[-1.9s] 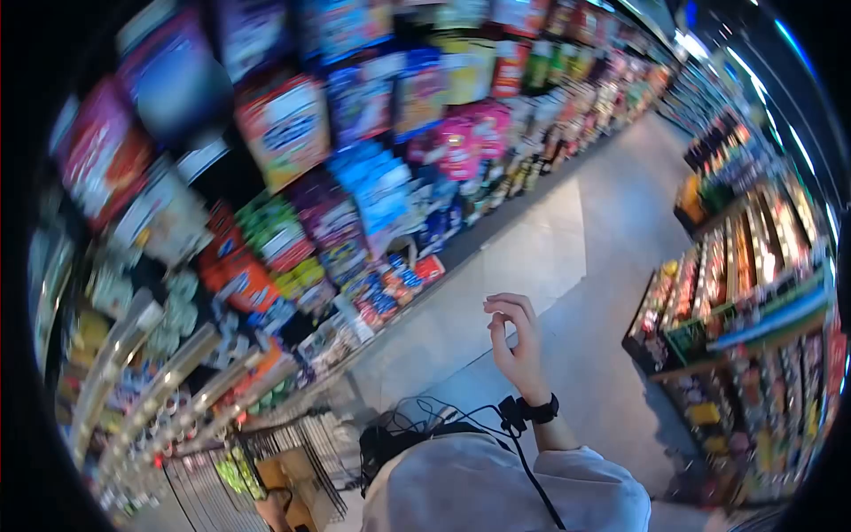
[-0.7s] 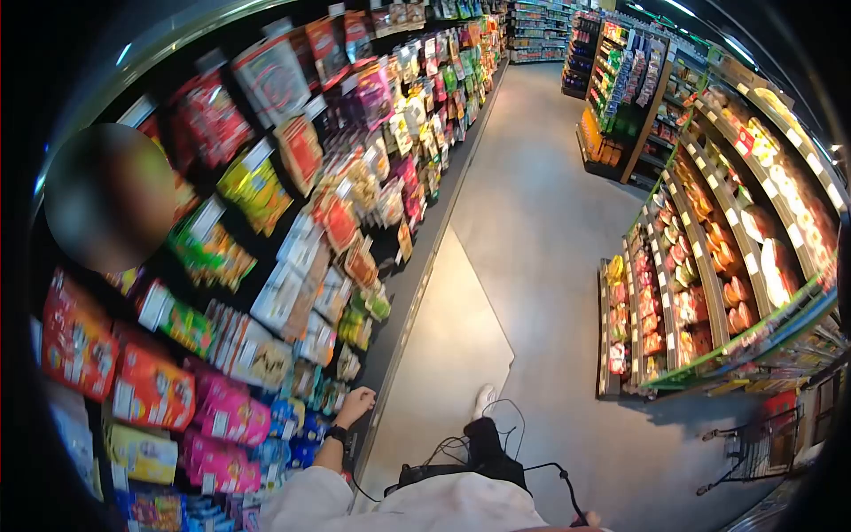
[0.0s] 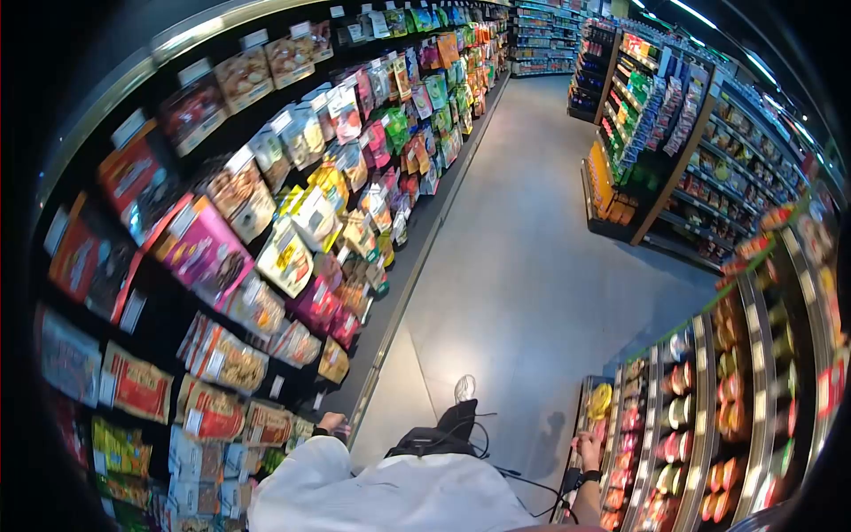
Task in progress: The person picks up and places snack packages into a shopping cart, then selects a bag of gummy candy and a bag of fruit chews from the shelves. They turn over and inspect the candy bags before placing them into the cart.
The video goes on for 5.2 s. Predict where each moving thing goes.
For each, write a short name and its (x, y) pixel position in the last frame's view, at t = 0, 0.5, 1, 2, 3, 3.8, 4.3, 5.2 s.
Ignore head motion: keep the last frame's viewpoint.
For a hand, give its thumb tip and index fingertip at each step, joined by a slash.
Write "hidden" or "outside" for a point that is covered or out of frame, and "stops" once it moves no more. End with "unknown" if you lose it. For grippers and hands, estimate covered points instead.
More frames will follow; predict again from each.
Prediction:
orange snack pack with black border and white top: hidden hidden hidden hidden (483, 27) (482, 26) (488, 27) (505, 35)
left hand: (346, 419)/(347, 421) (450, 235)/(451, 241) (499, 147)/(498, 154) (504, 51)/(504, 53) (483, 30)/(477, 30) (482, 28)/(479, 28) (488, 28)/(486, 28) (505, 35)/(501, 38)
right hand: (583, 435)/(579, 437) (607, 347)/(604, 350) (615, 209)/(614, 211) (576, 107)/(576, 108) (491, 33)/(492, 29) (483, 28)/(482, 25) (491, 31)/(488, 30) (508, 39)/(506, 38)

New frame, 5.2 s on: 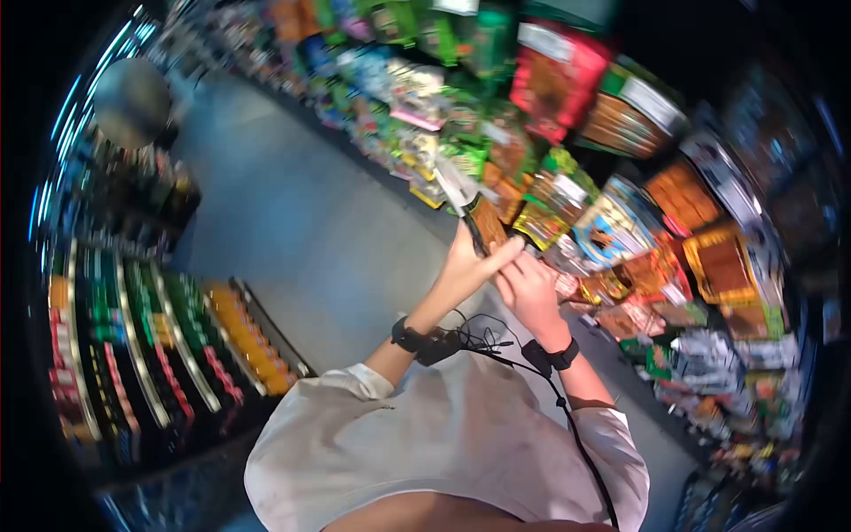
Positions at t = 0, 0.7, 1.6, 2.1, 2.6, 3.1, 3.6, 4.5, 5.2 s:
orange snack pack with black border and white top: (479, 217) (207, 219) (172, 117) (172, 88) (175, 77) (166, 83) (159, 85) (161, 72) (163, 69)
orange snack pack with black border and white top: hidden (196, 236) (163, 133) (151, 121) (155, 102) (153, 94) (154, 92) (157, 78) (159, 74)
left hand: (509, 239)/(482, 202) (183, 224)/(195, 220) (160, 125)/(166, 125) (147, 122)/(149, 123) (151, 102)/(152, 103) (154, 91)/(154, 92) (157, 87)/(157, 89) (160, 74)/(160, 75) (162, 71)/(162, 72)
right hand: (506, 274)/(505, 255) (229, 206)/(236, 206) (184, 111)/(188, 113) (174, 84)/(177, 86) (178, 73)/(180, 74) (168, 79)/(170, 79) (168, 71)/(170, 61) (173, 61)/(172, 54) (172, 59)/(175, 54)

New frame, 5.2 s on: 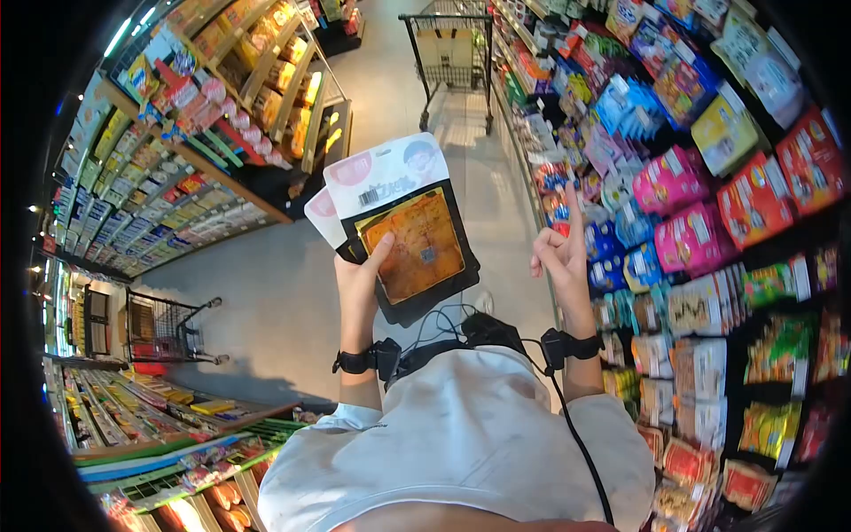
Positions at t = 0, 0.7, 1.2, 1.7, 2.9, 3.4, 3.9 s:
orange snack pack with black border and white top: (406, 231) (376, 51) (352, 21) outside outside (455, 14) (453, 19)
orange snack pack with black border and white top: (352, 237) (343, 54) (325, 24) outside hidden hidden hidden
left hand: (390, 237)/(380, 221) (364, 49)/(359, 48) (342, 19)/(336, 21) outside outside outside outside
right hand: (538, 241)/(571, 190) (451, 45)/(474, 12) (411, 5)/outside outside outside (456, 12)/(463, 16) (448, 20)/(447, 24)

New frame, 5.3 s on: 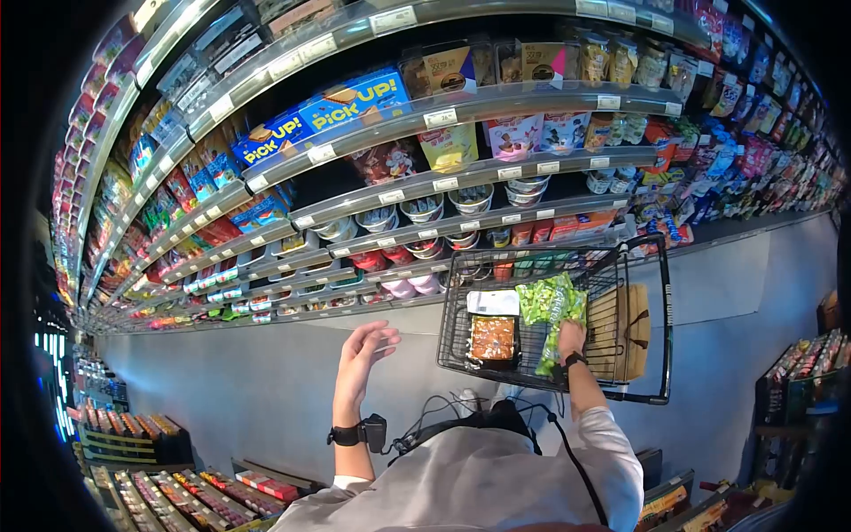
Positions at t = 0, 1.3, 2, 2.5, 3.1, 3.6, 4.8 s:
green muscat gummy bag: (561, 332) (697, 421) (764, 337) (748, 258) (771, 194) (758, 156) (727, 91)
left hand: (378, 332)/(386, 325) (706, 430)/(707, 408) (770, 316)/(771, 315) (741, 239)/(742, 239) (763, 178)/(760, 182) (749, 137)/(746, 143) (716, 84)/(712, 77)
right hand: (564, 331)/(562, 329) (716, 440)/(722, 423) (771, 363)/(769, 359) (761, 290)/(752, 281) (774, 218)/(766, 203) (761, 156)/(754, 144) (727, 78)/(723, 79)

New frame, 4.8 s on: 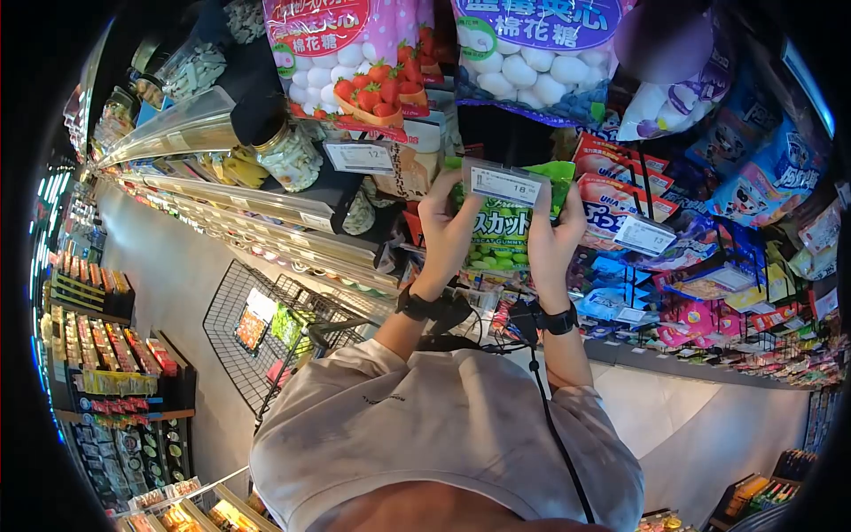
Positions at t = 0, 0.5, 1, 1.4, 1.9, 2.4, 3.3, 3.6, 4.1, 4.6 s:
green muscat gummy bag: (505, 219) (503, 212) (504, 213) (509, 189) (514, 164) (522, 153) (520, 131) stops
left hand: (480, 193)/(476, 173) (483, 189)/(482, 161) (478, 183)/(484, 157) (498, 190)/(489, 143) (503, 174)/(496, 130) (506, 148)/(498, 114) (485, 189)/(485, 173) (419, 312)/(423, 289) (250, 457)/(249, 448) (230, 472)/(230, 465)
right hand: (542, 184)/(539, 182) (542, 175)/(538, 175) (539, 181)/(539, 175) (537, 170)/(537, 163) (533, 219)/(548, 193) (531, 271)/(524, 262) (588, 320)/(577, 314) (522, 330)/(511, 326) (239, 409)/(238, 410) (222, 334)/(225, 334)

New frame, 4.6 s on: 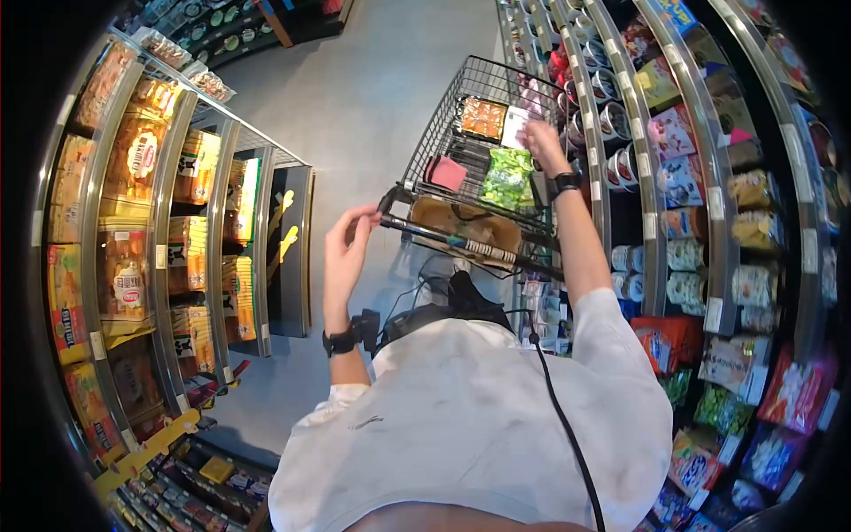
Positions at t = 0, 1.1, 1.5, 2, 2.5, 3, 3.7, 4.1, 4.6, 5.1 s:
green muscat gummy bag: (509, 178) (560, 160) (600, 278) (675, 357) (690, 430) (709, 447) (711, 439) (716, 435) (719, 424) (721, 414)
left hand: (366, 218)/(374, 211) (433, 185)/(435, 173) (580, 263)/(575, 241) (684, 347)/(688, 325) (711, 423)/(712, 418) (730, 439)/(730, 436) (732, 430)/(733, 426) (739, 430)/(740, 425) (715, 417)/(719, 407) (709, 404)/(715, 395)
right hand: (527, 126)/(522, 125) (577, 169)/(579, 164) (632, 288)/(626, 274) (656, 395)/(662, 373) (697, 439)/(694, 431) (717, 465)/(717, 455) (723, 453)/(723, 448) (718, 448)/(722, 446) (708, 444)/(707, 438) (700, 435)/(700, 432)

